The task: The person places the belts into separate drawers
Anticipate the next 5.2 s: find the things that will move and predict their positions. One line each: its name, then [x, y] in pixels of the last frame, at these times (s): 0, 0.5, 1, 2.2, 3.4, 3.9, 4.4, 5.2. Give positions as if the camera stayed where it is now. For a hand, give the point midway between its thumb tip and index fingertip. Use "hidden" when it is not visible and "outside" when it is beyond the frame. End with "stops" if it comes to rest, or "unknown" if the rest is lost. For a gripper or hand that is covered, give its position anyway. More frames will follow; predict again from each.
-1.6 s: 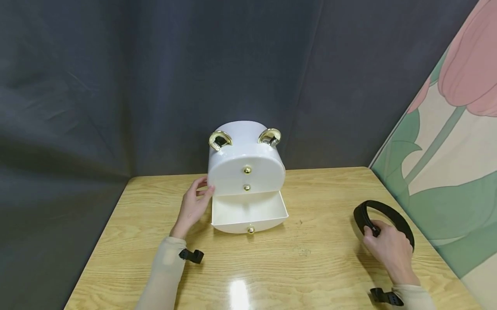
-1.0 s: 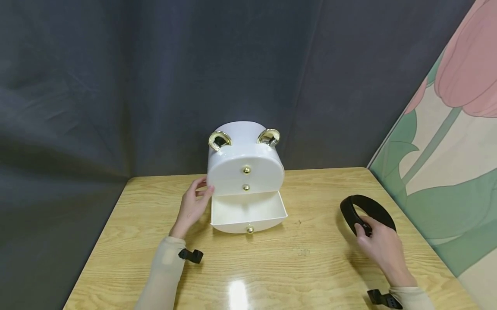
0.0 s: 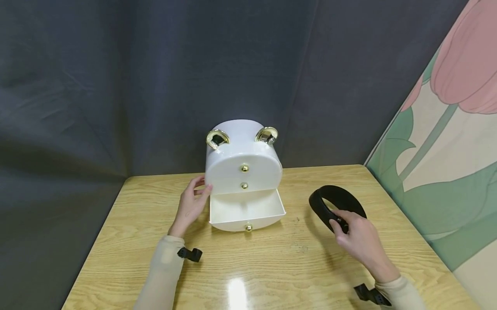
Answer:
coiled black belt: [337, 209] [324, 208] [307, 208] [282, 211] [263, 215] [258, 211] [254, 212] [249, 213]
right hand: [336, 217] [323, 217] [308, 220] [284, 227] [266, 228] [262, 223] [257, 226] [251, 225]

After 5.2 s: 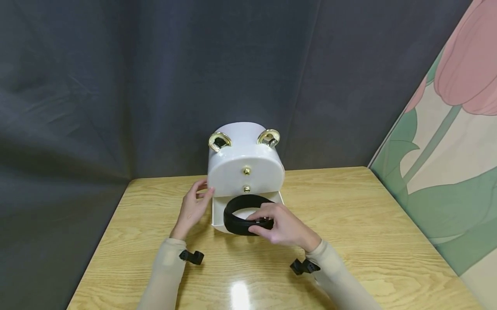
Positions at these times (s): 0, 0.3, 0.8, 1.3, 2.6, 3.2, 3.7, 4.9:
coiled black belt: [251, 215] [247, 211] [247, 208] stops
right hand: [253, 227] [251, 222] [252, 215] [249, 215] [255, 218] stops

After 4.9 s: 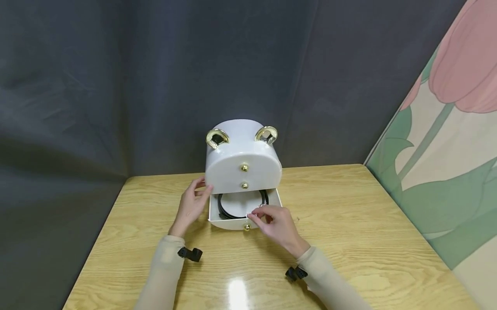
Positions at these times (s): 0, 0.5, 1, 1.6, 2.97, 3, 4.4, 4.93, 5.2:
white drawer with gold knob: [246, 212] [246, 212] [246, 212] [246, 211] [245, 206] [245, 206] [244, 200] stops
right hand: [256, 217] [251, 231] [250, 231] [250, 230] [248, 218] [248, 218] [247, 204] stops

